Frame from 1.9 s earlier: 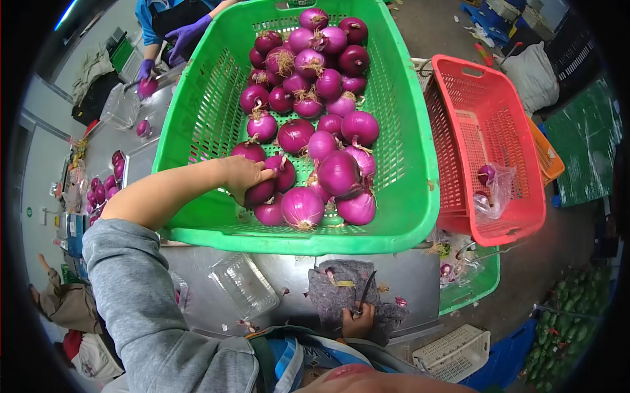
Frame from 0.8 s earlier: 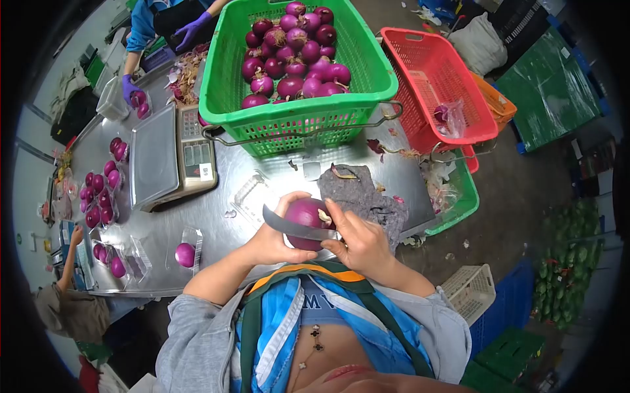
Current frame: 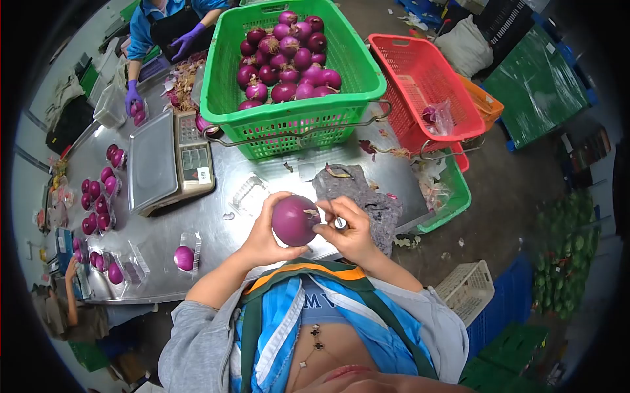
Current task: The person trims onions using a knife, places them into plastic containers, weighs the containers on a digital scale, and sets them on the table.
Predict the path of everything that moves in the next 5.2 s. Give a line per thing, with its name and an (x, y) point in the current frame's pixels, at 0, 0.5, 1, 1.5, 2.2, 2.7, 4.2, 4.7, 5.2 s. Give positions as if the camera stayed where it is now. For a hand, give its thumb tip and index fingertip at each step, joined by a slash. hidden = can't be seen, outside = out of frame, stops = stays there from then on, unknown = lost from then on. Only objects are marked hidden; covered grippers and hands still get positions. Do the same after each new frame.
curved knife: (335, 215) (327, 194) (338, 224) (310, 225) (340, 197) (300, 222) hidden hidden (298, 219)
dark red onion: (295, 220) (297, 209) (310, 222) (296, 220) (298, 216) (296, 217) (205, 235) (168, 165) (119, 225)
purple onion: (184, 257) (184, 257) (184, 257) (184, 257) (184, 257) (184, 257) (194, 261) (148, 184) (116, 241)
clear plastic container: (188, 253) (188, 253) (188, 253) (188, 253) (188, 253) (188, 253) (198, 250) (155, 175) (119, 234)
left hand: (306, 249)/(289, 195) (303, 245)/(284, 183) (318, 251)/(311, 200) (313, 235)/(289, 210) (305, 244)/(291, 191) (284, 224)/(296, 193) (187, 278)/(179, 274) (121, 206)/(116, 199) (123, 230)/(118, 228)
right hand: (315, 227)/(319, 201) (330, 204)/(311, 203) (338, 196)/(323, 197) (319, 238)/(326, 200) (306, 224)/(317, 194) (311, 233)/(321, 192) (196, 237)/(191, 231) (156, 178)/(157, 164) (179, 245)/(176, 241)

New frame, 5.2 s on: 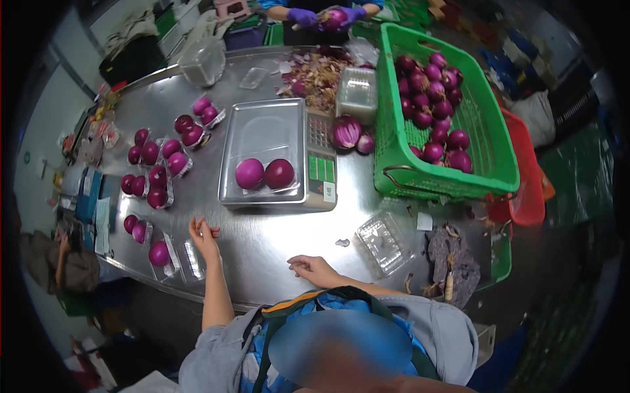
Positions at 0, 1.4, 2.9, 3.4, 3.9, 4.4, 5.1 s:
curved knife: (450, 277) hidden (463, 246) (469, 238) (472, 241) (541, 258) (540, 285)
purple onion: hidden hidden hidden (421, 123) (488, 111) (498, 225) (485, 263)
left hand: (205, 222)/(195, 215) (171, 229)/(166, 233) (462, 131)/(459, 107) (403, 131)/(404, 114) (464, 120)/(457, 95) (490, 243)/(475, 208) (478, 278)/(458, 241)
right hand: (296, 268)/(290, 260) (327, 241)/(324, 234) (442, 256)/(446, 254) (445, 255)/(449, 254) (445, 256)/(449, 253) (490, 271)/(504, 255) (485, 288)/(496, 270)

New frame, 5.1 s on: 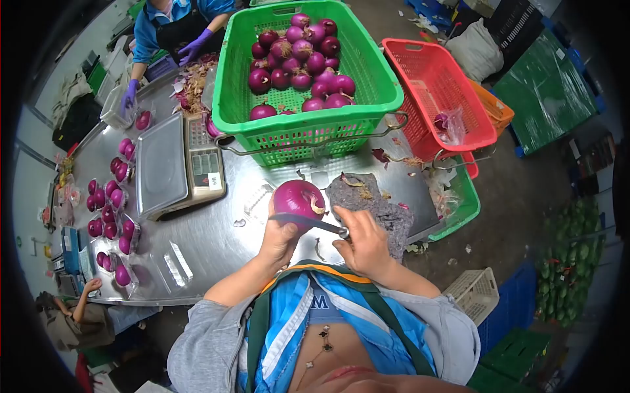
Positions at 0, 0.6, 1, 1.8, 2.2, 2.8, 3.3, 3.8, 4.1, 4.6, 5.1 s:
curved knife: (315, 223) (313, 220) (341, 222) (353, 196) (334, 204) (348, 190) (384, 213) (351, 207) (361, 212) (322, 238) (375, 203)
purple onion: (298, 205) (309, 219) (307, 219) (296, 204) (302, 207) (344, 267) (333, 218) (320, 226) (309, 217) (317, 231) (203, 235)
left hand: (294, 226)/(288, 188) (316, 246)/(294, 197) (308, 246)/(296, 197) (304, 224)/(281, 182) (314, 230)/(287, 186) (339, 287)/(353, 247) (311, 250)/(328, 197) (325, 242)/(315, 202) (308, 228)/(305, 196) (319, 254)/(310, 202) (216, 247)/(190, 226)
right hand: (329, 238)/(337, 212) (333, 234)/(342, 197) (346, 236)/(361, 199) (338, 215)/(344, 197) (322, 222)/(328, 221) (350, 184)/(351, 184) (357, 232)/(351, 194) (333, 219)/(335, 209) (351, 222)/(357, 197) (339, 238)/(345, 204) (368, 217)/(377, 200)

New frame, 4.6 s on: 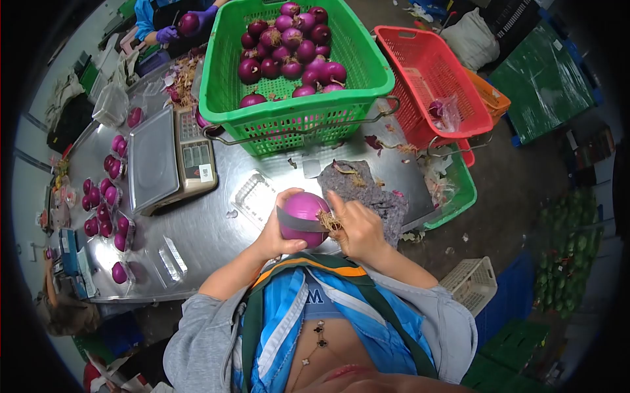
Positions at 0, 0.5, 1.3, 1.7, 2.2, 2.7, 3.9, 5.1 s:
curved knife: (310, 226) (368, 190) (372, 187) (370, 182) (369, 185) (381, 181) (336, 225) (360, 186)
purple onion: (304, 219) (192, 228) hidden hidden hidden hidden (174, 273) (174, 273)
purple onion: (291, 37) (291, 37) (291, 37) (291, 37) (291, 39) (297, 104) (305, 213) (308, 211)
left hand: (307, 243)/(297, 190) (207, 239)/(181, 219) (201, 144)/(202, 123) (285, 43)/(292, 31) (307, 56)/(320, 42) (287, 98)/(301, 69) (319, 240)/(299, 185) (315, 232)/(307, 190)
right hand: (328, 225)/(333, 190) (361, 205)/(370, 187) (368, 199)/(373, 190) (357, 194)/(363, 187) (357, 194)/(362, 190) (372, 189)/(371, 185) (331, 225)/(333, 195) (333, 208)/(337, 191)

